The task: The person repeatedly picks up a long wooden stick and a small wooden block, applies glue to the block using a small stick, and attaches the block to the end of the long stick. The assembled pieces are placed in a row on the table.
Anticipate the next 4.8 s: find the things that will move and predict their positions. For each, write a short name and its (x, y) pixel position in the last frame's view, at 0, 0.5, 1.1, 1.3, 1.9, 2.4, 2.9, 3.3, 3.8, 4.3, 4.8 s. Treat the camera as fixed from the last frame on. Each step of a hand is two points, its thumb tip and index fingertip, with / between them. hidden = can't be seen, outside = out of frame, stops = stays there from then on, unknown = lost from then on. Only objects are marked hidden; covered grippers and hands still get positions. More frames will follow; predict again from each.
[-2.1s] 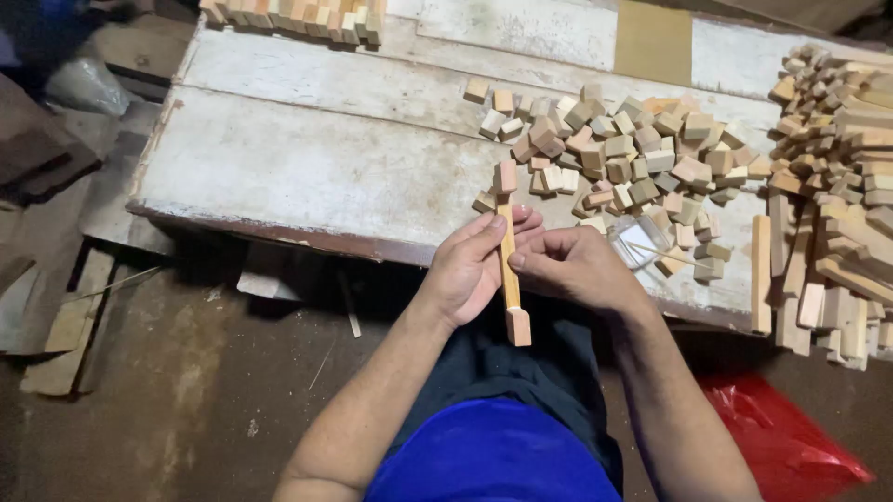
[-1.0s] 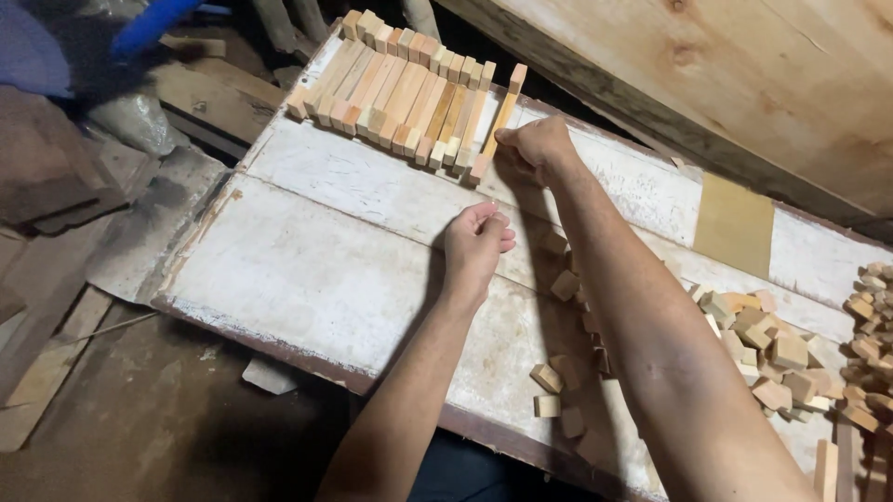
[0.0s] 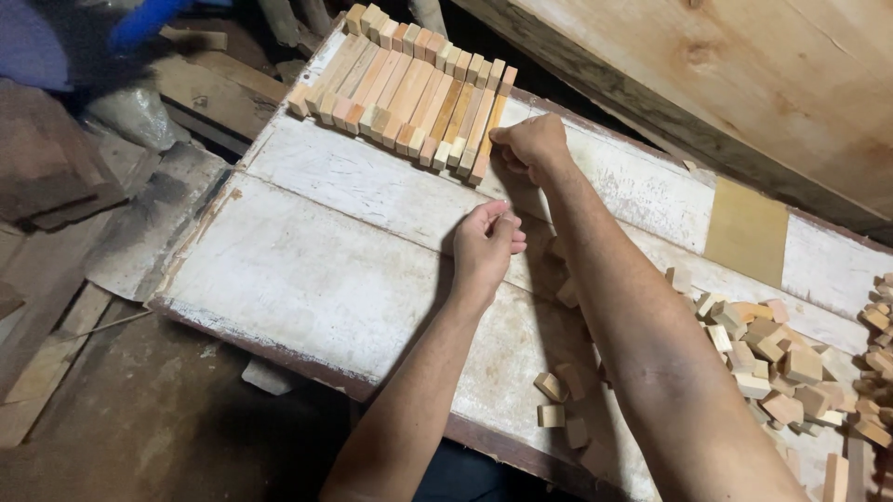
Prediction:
wooden stick with pinkish blocks on both ends: (491, 128) (480, 151) stops
long flat wooden stick: (836, 480) (836, 480) (836, 480) (836, 480) (836, 480) outside (626, 482) (604, 489) (603, 488) outside outside
thin glue applicator stick: (730, 491) (730, 491) (730, 491) (730, 491) (730, 491) (730, 491) (730, 491) (740, 500) (734, 500) outside outside
left hand: (508, 217)/(508, 206) (508, 217)/(507, 205) (676, 481)/(685, 453) outside outside outside outside outside/(658, 491) outside/(651, 487) outside outside
right hand: (492, 131)/(503, 142) (498, 140)/(509, 156) (730, 487)/(720, 473) outside outside outside outside outside outside outside outside

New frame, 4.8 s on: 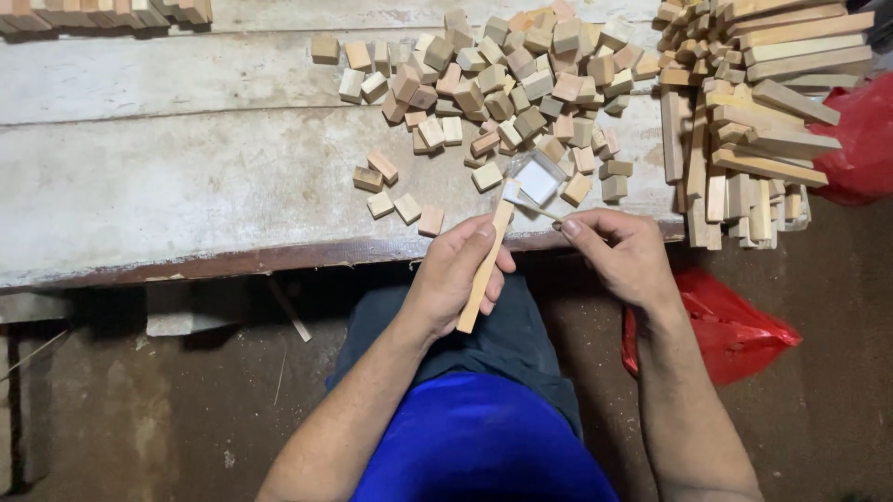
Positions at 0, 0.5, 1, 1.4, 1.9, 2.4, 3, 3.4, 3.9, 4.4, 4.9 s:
long flat wooden stick: (488, 257) (486, 261) (459, 219) (454, 217) (451, 215) (440, 227) (431, 239) (425, 245) (414, 226) (435, 226) (441, 232)
thin glue applicator stick: (544, 213) (547, 201) (507, 290) (505, 295) (503, 304) (561, 194) (559, 197) (557, 200) stops
small pale wooden block: (487, 176) (487, 176) (487, 176) (487, 176) (487, 176) (487, 176) (487, 176) (483, 183) (476, 195) (473, 213) (475, 218)
left hand: (490, 229)/(507, 217) (487, 233)/(506, 221) (450, 193)/(473, 180) (442, 191)/(465, 175) (437, 189)/(461, 175) (427, 198)/(451, 191) (426, 207)/(440, 192) (419, 208)/(432, 193) (427, 216)/(421, 176) (475, 245)/(438, 189) (471, 246)/(444, 201)
right hand: (566, 222)/(559, 220) (574, 211)/(567, 212) (523, 299)/(516, 290) (515, 309)/(508, 295) (514, 315)/(509, 301) (581, 213)/(584, 195) (495, 183)/(489, 176) (481, 182)/(486, 171) (486, 195)/(474, 187) (487, 215)/(477, 197) (490, 222)/(485, 197)

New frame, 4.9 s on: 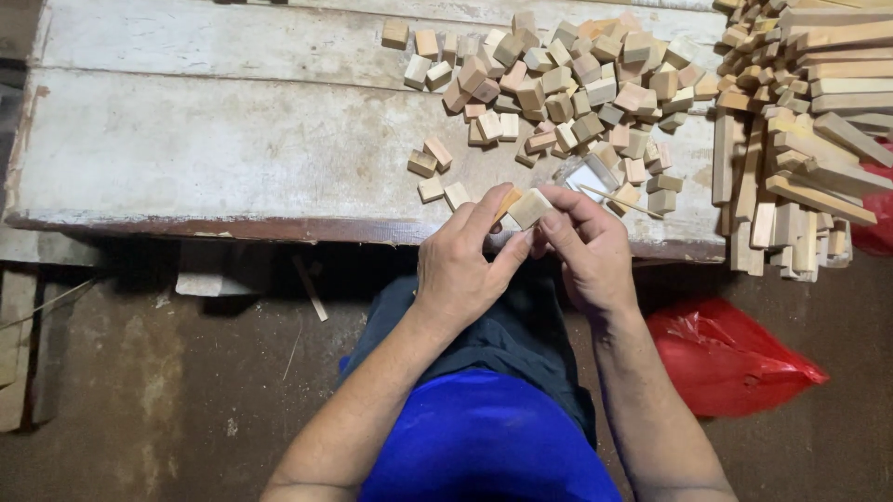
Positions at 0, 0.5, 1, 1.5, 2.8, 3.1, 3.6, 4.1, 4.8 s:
long flat wooden stick: (498, 218) (501, 229) (502, 237) (502, 240) (496, 282) (496, 283) (500, 286) (511, 261) (510, 259)
small pale wooden block: (530, 209) (533, 216) (535, 222) (535, 225) (541, 231) stops
left hand: (529, 234)/(509, 186) (537, 242)/(522, 201) (538, 246)/(523, 209) (539, 248)/(524, 209) (519, 229)/(528, 225) (516, 234)/(526, 231) (523, 232)/(533, 257) (544, 254)/(542, 225) (534, 247)/(540, 223)
right hand: (547, 214)/(541, 191) (543, 216)/(534, 189) (545, 225)/(537, 200) (541, 228)/(536, 203) (543, 232)/(535, 213) (541, 233)/(533, 212) (540, 234)/(531, 218) (544, 226)/(537, 211) (546, 229)/(539, 214)

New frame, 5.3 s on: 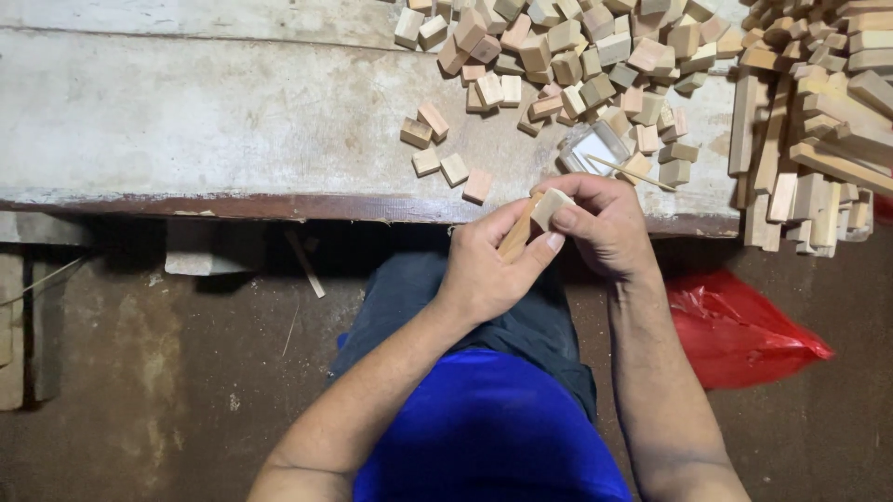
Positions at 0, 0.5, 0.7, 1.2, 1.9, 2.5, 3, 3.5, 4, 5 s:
long flat wooden stick: (512, 243) (511, 239) (511, 239) (502, 266) (505, 267) (504, 268) (506, 240) (513, 255) (515, 257) (507, 262)
small pale wooden block: (553, 209) (550, 211) (551, 211) (525, 189) (531, 194) (532, 195) (542, 215) (556, 245) (560, 247) (546, 205)
left hand: (558, 235)/(551, 205) (555, 234)/(546, 218) (553, 233)/(543, 229) (527, 205)/(538, 218) (532, 211)/(544, 222) (531, 213)/(546, 220) (548, 235)/(544, 230) (550, 265)/(552, 248) (551, 264)/(554, 247) (550, 232)/(550, 211)
right hand: (552, 211)/(542, 187) (548, 216)/(537, 184) (548, 215)/(539, 185) (546, 192)/(532, 182) (535, 211)/(527, 191) (535, 214)/(526, 193) (541, 222)/(552, 166) (557, 246)/(540, 230) (550, 253)/(533, 241) (554, 211)/(542, 193)

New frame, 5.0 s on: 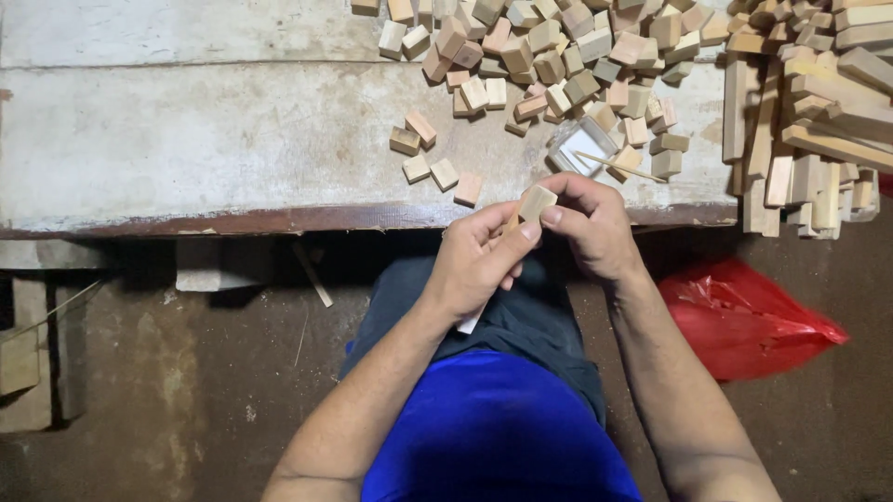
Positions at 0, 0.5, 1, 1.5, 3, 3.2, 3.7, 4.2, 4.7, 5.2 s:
long flat wooden stick: (500, 262) (502, 268) (503, 269) (497, 232) (423, 233) (421, 211) (389, 195) (394, 205) (462, 246) (477, 253)
small pale wooden block: (536, 204) (533, 201) (532, 198) (460, 165) (436, 310) (433, 286) (406, 269) (409, 283) (446, 322) (460, 330)
small whitish wooden block: (392, 39) (392, 39) (392, 39) (392, 39) (392, 39) (392, 39) (392, 39) (410, 63) (519, 161) (516, 187)
left hand: (539, 230)/(540, 209) (533, 217)/(538, 213) (532, 213)/(539, 214) (484, 210)/(476, 177) (424, 215)/(420, 186) (420, 187)/(416, 164) (380, 156)/(377, 134) (387, 172)/(393, 153) (480, 204)/(483, 175) (500, 220)/(506, 186)
right hand: (545, 209)/(533, 191) (536, 207)/(527, 195) (534, 202)/(526, 194) (515, 231)/(507, 220) (486, 126)/(477, 104) (465, 101)/(455, 87) (378, 61)/(399, 22) (416, 64)/(417, 51) (527, 188)/(542, 139) (522, 214)/(543, 162)

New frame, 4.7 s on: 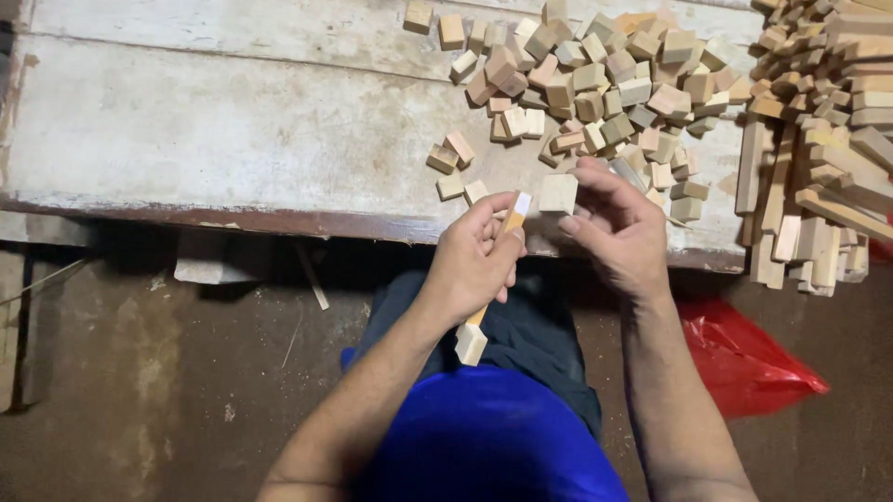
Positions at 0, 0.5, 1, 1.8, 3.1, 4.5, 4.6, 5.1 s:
long flat wooden stick: (494, 271) (508, 278) (508, 277) (514, 278) (520, 296) (529, 304) (530, 304) (538, 307)
small pale wooden block: (472, 344) (485, 354) (484, 358) (482, 358) (501, 380) (516, 384) (517, 384) (525, 389)
small whitish wooden block: (557, 194) (554, 220) (549, 226) (555, 233) (553, 230) (565, 234) (566, 234) (578, 241)
left hand: (518, 232)/(521, 204) (535, 250)/(543, 217) (555, 250)/(541, 222) (559, 253)/(546, 234) (543, 227)/(555, 246) (549, 234)/(562, 251) (549, 234)/(563, 251) (557, 244)/(575, 256)
right hand: (563, 222)/(582, 176) (555, 246)/(583, 199) (554, 255)/(576, 210) (563, 232)/(553, 208) (559, 227)/(544, 226) (570, 233)/(547, 227) (572, 232)/(547, 226) (584, 239)/(554, 231)

